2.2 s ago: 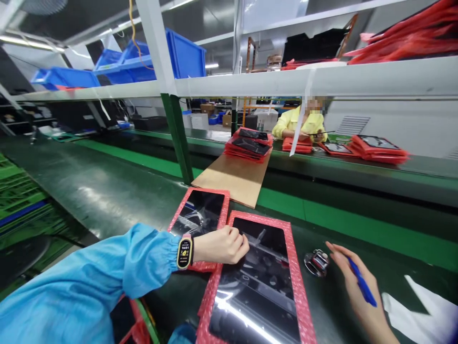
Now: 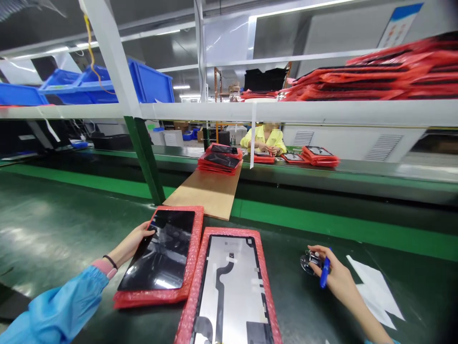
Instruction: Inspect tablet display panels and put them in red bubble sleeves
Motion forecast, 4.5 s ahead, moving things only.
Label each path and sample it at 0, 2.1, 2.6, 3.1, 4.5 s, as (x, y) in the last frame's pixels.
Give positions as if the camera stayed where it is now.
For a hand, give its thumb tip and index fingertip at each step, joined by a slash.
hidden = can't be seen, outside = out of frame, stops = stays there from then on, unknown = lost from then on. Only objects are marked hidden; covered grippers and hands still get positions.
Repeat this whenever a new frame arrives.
blue marker pen: (325, 271) hidden (324, 317) outside (413, 334)
printed paper form: hidden hidden (188, 118) outside hidden
small metal stamp: (310, 261) hidden (324, 262) stops
left hand: (158, 233)/(159, 224) (186, 109)/(185, 103) (172, 157)/(182, 147) outside unknown

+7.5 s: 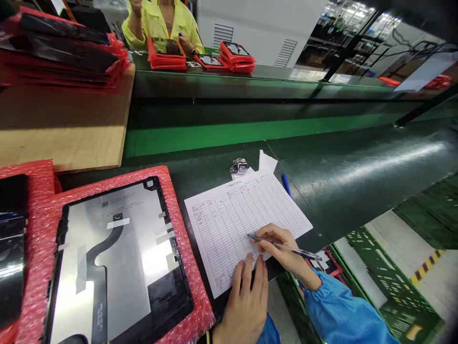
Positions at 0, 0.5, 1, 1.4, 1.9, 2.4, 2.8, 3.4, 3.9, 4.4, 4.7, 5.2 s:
clear ballpoint pen: (285, 247) (294, 246) (293, 247) (292, 247) (301, 236) (309, 238) stops
right hand: (258, 241)/(258, 240) (261, 237)/(278, 251) (262, 237)/(279, 250) (262, 237)/(279, 251) (272, 227)/(285, 242) (285, 221)/(295, 238) (283, 222)/(292, 239) stops

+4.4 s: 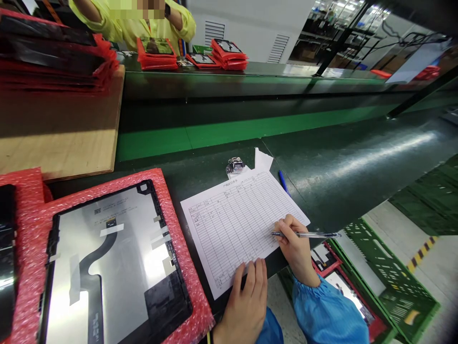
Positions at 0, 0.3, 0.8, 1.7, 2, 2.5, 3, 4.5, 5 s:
printed paper form: (241, 225) (241, 225) (241, 225) (243, 240) (231, 198) (127, 137) (208, 203) (216, 210) (215, 210)
clear ballpoint pen: (305, 234) (305, 234) (305, 234) (392, 297) (371, 292) (299, 223) (275, 215) (271, 218) (271, 219)
left hand: (267, 287)/(264, 265) (266, 287)/(264, 265) (266, 287)/(263, 265) (254, 300)/(264, 279) (230, 287)/(255, 271) (229, 287)/(249, 270) (234, 266)/(223, 233) (253, 281)/(238, 240) (252, 280)/(237, 240)
right hand: (279, 221)/(287, 236) (278, 221)/(287, 236) (278, 221)/(286, 236) (379, 265)/(353, 256) (330, 244)/(328, 236) (267, 208)/(247, 216) (243, 219)/(259, 226) stops

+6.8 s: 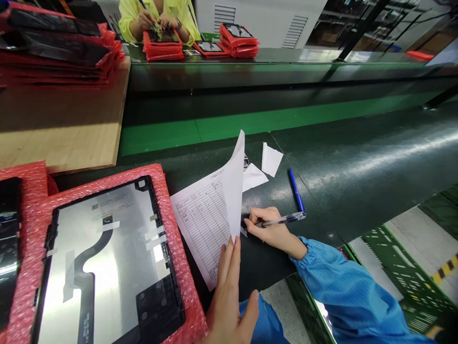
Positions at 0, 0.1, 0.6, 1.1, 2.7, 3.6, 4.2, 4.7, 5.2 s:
printed paper form: (216, 208) (216, 208) (220, 206) (216, 205) (234, 199) (233, 199) (241, 199) (237, 196) (218, 205)
left hand: (251, 288)/(236, 241) (250, 288)/(235, 241) (254, 288)/(241, 239) (246, 284)/(232, 240) (249, 288)/(242, 245) (250, 290)/(244, 243) (252, 290)/(253, 250) (255, 290)/(245, 242) (255, 289)/(237, 241)

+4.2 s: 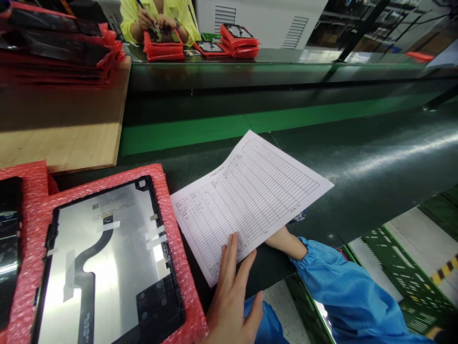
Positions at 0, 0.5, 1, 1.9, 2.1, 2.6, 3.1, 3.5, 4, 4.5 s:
printed paper form: (241, 199) (237, 196) (218, 206) (218, 206) (218, 206) (235, 198) (241, 198) (241, 197) (232, 192) (231, 192)
clear ballpoint pen: (280, 222) (279, 222) (275, 222) (276, 222) (277, 221) (282, 221) (295, 217) (293, 217) (278, 221) (276, 221)
left hand: (251, 290)/(253, 250) (254, 291)/(245, 242) (255, 289)/(237, 241) (254, 291)/(238, 241) (253, 289)/(238, 239) (249, 290)/(246, 246) (249, 292)/(249, 247) (249, 290)/(247, 247) (253, 291)/(239, 239) (255, 291)/(239, 239)

